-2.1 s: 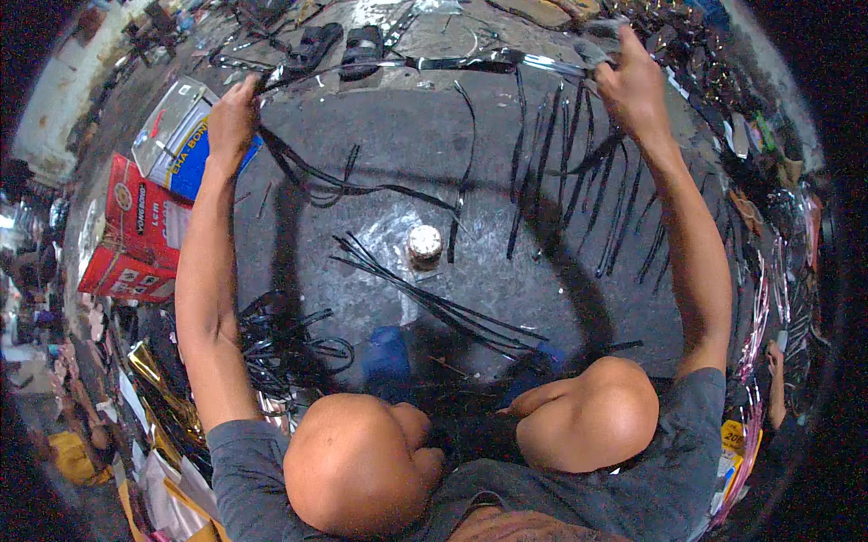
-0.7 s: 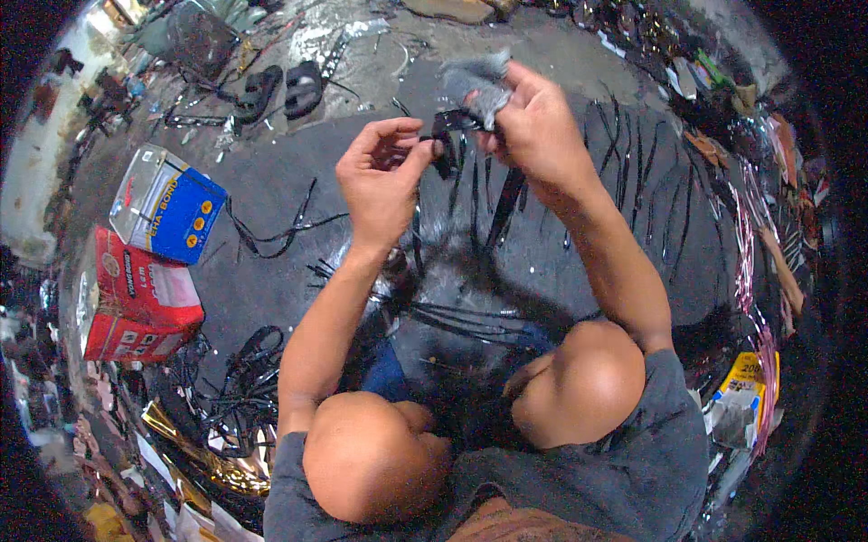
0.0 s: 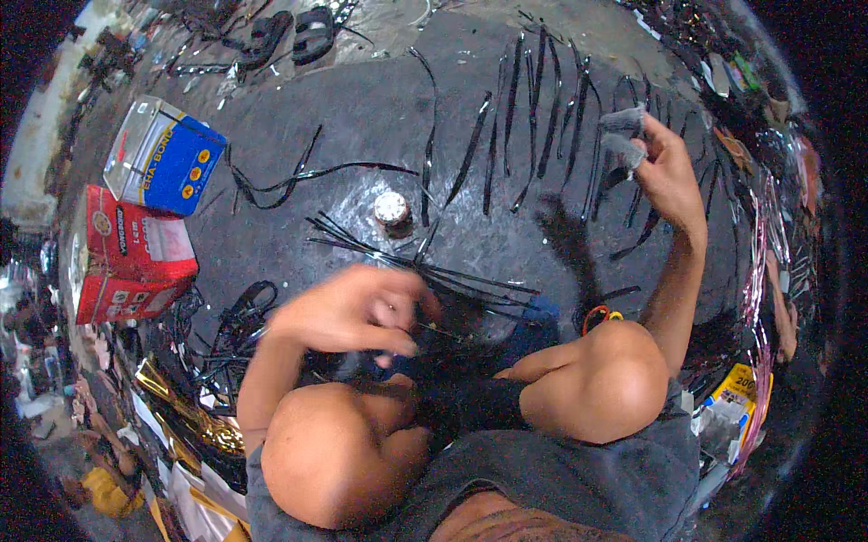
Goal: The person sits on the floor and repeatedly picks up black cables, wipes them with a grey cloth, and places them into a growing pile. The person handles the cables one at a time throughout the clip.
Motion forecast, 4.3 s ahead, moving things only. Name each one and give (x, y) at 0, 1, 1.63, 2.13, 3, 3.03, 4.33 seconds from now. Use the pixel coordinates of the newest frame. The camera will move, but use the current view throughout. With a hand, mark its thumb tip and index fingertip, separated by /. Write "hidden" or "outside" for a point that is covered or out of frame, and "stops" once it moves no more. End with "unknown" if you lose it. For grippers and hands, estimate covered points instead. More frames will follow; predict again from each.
grey cloth: (623, 135) (545, 190) (481, 206) (474, 208) (502, 235) (509, 240) (470, 233)
black cable strip: (610, 179) (489, 228) (473, 205) (472, 206) (418, 205) (413, 205) (378, 257)
black cable strip: (471, 152) (471, 152) (471, 152) (471, 152) (471, 152) (471, 152) (461, 184)
left hand: (410, 354)/(427, 318) (463, 236)/(466, 218) (453, 189)/(446, 177) (455, 195)/(450, 185) (341, 177)/(342, 174) (318, 180)/(320, 176) (448, 247)/(443, 235)
right hand: (618, 143)/(609, 123) (546, 206)/(535, 182) (473, 225)/(474, 199) (477, 226)/(486, 207) (499, 248)/(498, 227) (507, 253)/(505, 232) (475, 223)/(466, 230)

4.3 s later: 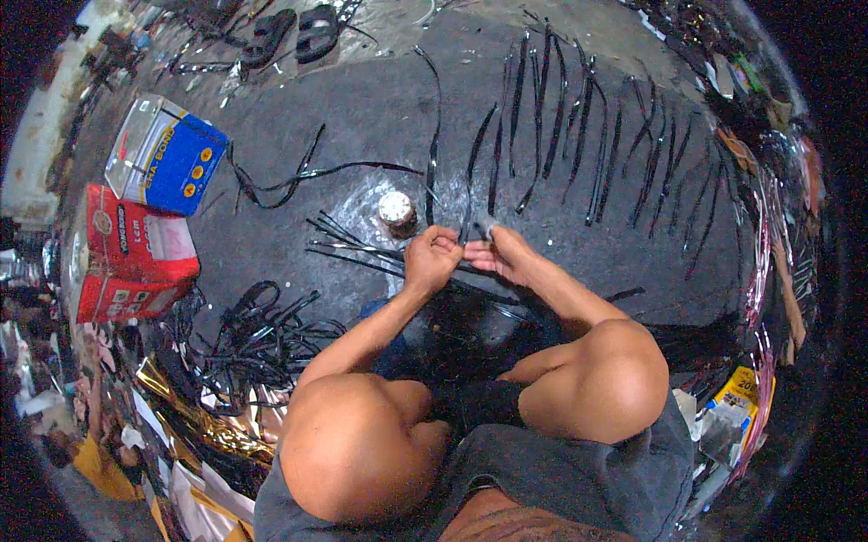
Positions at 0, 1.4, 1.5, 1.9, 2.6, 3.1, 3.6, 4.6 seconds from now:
grey cloth: (479, 233) (586, 21) (587, 19) (591, 6) (503, 42) (532, 44) (498, 156) (441, 152)
black cable strip: (472, 183) (521, 159) (554, 117) (535, 99) (477, 139) (523, 38) (405, 140) (449, 166)
left hand: (457, 247)/(452, 235) (466, 266)/(458, 273) (468, 280)/(461, 279) (491, 208)/(469, 154) (460, 184)/(447, 171) (367, 117)/(380, 108) (325, 125)/(331, 118) (414, 142)/(409, 133)
right hand: (484, 223)/(475, 230) (616, 18)/(611, 15) outside outside (510, 51)/(488, 43) (555, 46)/(510, 46) (498, 169)/(480, 172) (452, 178)/(456, 155)

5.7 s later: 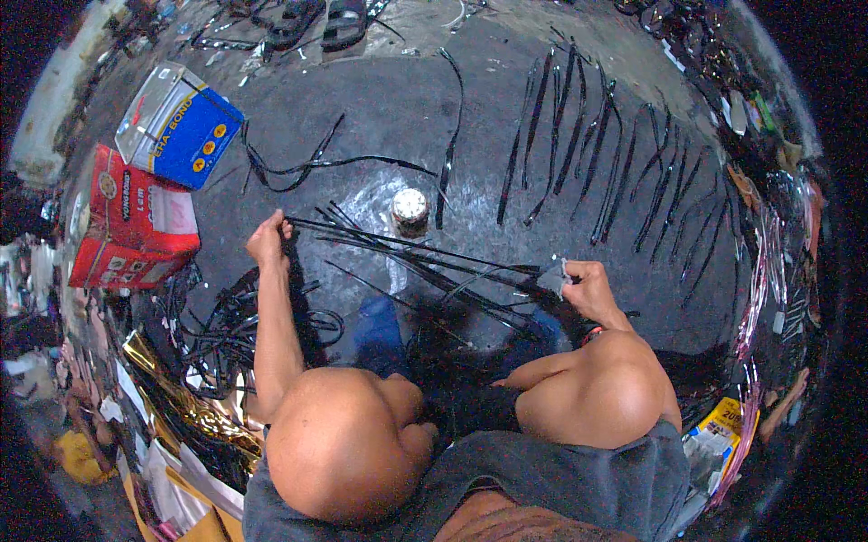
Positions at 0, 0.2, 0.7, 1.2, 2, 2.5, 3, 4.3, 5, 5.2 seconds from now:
grey cloth: (553, 276) (545, 269) (521, 280) (529, 199) outside (527, 54) hidden (461, 239) (483, 255) (506, 271)
black cable strip: (414, 248) (431, 259) (428, 256) hidden hidden hidden hidden hidden hidden hidden
black cable strip: (468, 285) (468, 285) (493, 286) (510, 248) (521, 128) (467, 152) (537, 208) (437, 236) (421, 231) (391, 230)
left hand: (278, 208)/(276, 214) (354, 218)/(337, 219) (465, 299)/(462, 297) (497, 287)/(494, 289) (512, 190)/(503, 138) (446, 173)/(451, 161) (436, 223)/(438, 225) (447, 222)/(443, 215) (373, 198)/(375, 197) (299, 190)/(302, 190)
right hand: (558, 285)/(555, 275) (558, 278)/(560, 266) (529, 286)/(530, 284) (538, 193)/(518, 217) (535, 1)/(525, 22) (538, 51)/(538, 80) (692, 125)/(695, 136) (468, 250)/(471, 230) (488, 263)/(496, 257) (512, 281)/(512, 273)

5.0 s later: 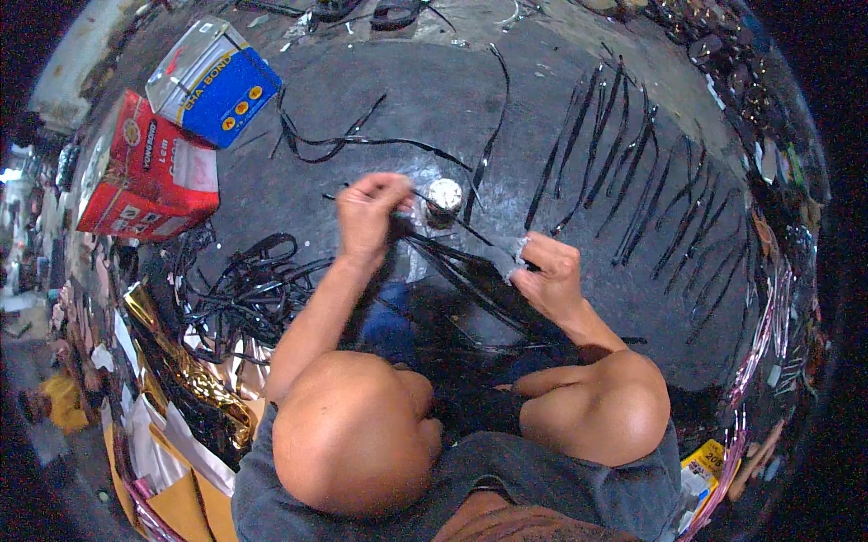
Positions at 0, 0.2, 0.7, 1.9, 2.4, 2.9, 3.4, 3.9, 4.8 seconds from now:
grey cloth: (509, 257) (528, 277) (541, 333) (556, 158) (577, 125) (603, 218) (569, 4) (395, 58) (512, 112)
black cable strip: (461, 225) (425, 219) (442, 263) (449, 267) hidden hidden hidden hidden hidden
black cable strip: (373, 141) (373, 141) (373, 141) hidden (596, 141) (241, 69) (293, 158) (380, 25) (491, 111)
black cable strip: (357, 125) (357, 125) (357, 125) hidden hidden hidden hidden (388, 108) (388, 108)
left hand: (405, 183)/(407, 182) (327, 165)/(330, 165) (344, 172)/(335, 166) unknown
right hand: (513, 266)/(521, 262) (532, 287)/(534, 279) (552, 326)/(553, 314) (540, 173)/(555, 139) (569, 149)/(575, 131) (601, 236)/(594, 212) outside (405, 57)/(376, 26) (518, 137)/(532, 115)

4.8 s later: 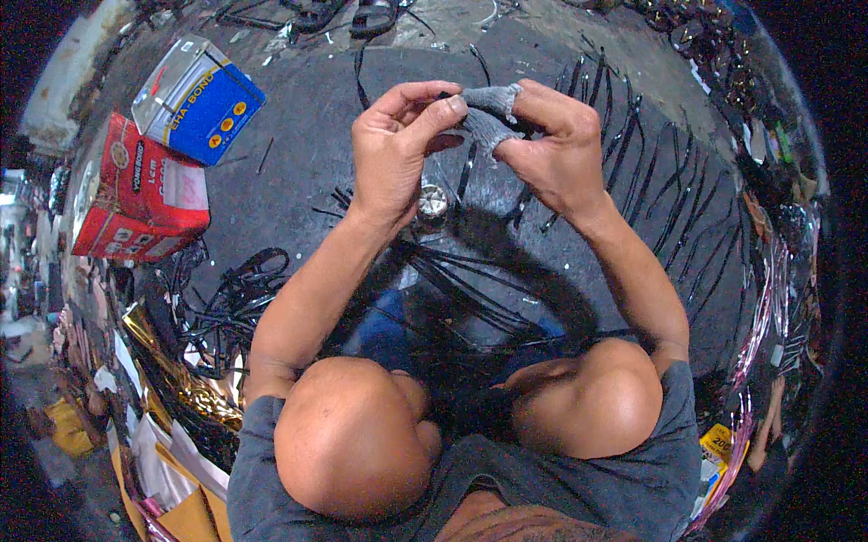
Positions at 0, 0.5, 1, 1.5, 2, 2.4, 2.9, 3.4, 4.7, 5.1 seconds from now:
grey cloth: (488, 115) (517, 228) (533, 328) (525, 295) (516, 190) (533, 128) (529, 142) (539, 108) (551, 327) (529, 279)
black cable strip: (468, 115) (424, 177) (409, 260) (435, 275) hidden hidden hidden hidden hidden hidden
black cable strip: (361, 81) (361, 81) (361, 81) (366, 120) (378, 78) (516, 115) (518, 134) (525, 102) (426, 265) (433, 269)
left hand: (455, 100)/(454, 90) (330, 127)/(334, 124) (294, 194)/(287, 195) (414, 195)/(421, 183) (432, 121)/(436, 111) (496, 98)/(519, 80) (507, 114)/(507, 103) (519, 75)/(506, 72) (306, 193)/(305, 196) (309, 191)/(306, 199)
right hand: (496, 139)/(509, 116) (522, 241)/(524, 228) (538, 327)/(539, 314) (538, 309)/(534, 289) (526, 202)/(517, 175) (519, 143)/(521, 103) (520, 154)/(512, 135) (540, 130)/(545, 94) (564, 329)/(553, 325) (537, 288)/(541, 272)

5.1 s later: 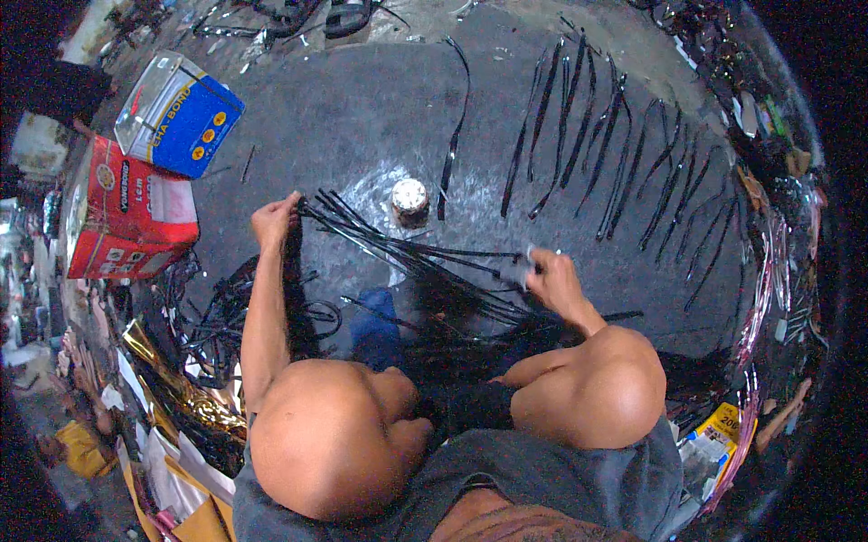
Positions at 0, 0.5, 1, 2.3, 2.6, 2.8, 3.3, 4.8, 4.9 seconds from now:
grey cloth: (519, 267) (433, 165) (427, 163) (438, 141) (469, 82) (474, 92) (556, 63) (488, 465) (492, 465)
black cable strip: (458, 130) (458, 130) (469, 102) (483, 99) (444, 114) (446, 116) (532, 154) (488, 458) (492, 457)
left hand: (291, 196)/(289, 204) (305, 176)/(298, 173) (320, 173)/(317, 169) (346, 168)/(343, 162) (395, 126)/(388, 123) (417, 104)/(417, 105) (539, 8)/outside (481, 437)/(475, 426) (487, 442)/(481, 432)
right hand: (528, 276)/(531, 259) (457, 178)/(440, 165) (453, 178)/(432, 162) (473, 175)/(446, 139) (476, 133)/(469, 86) (474, 143)/(471, 91) (558, 111)/(562, 29) (479, 477)/(495, 453) (483, 476)/(500, 452)

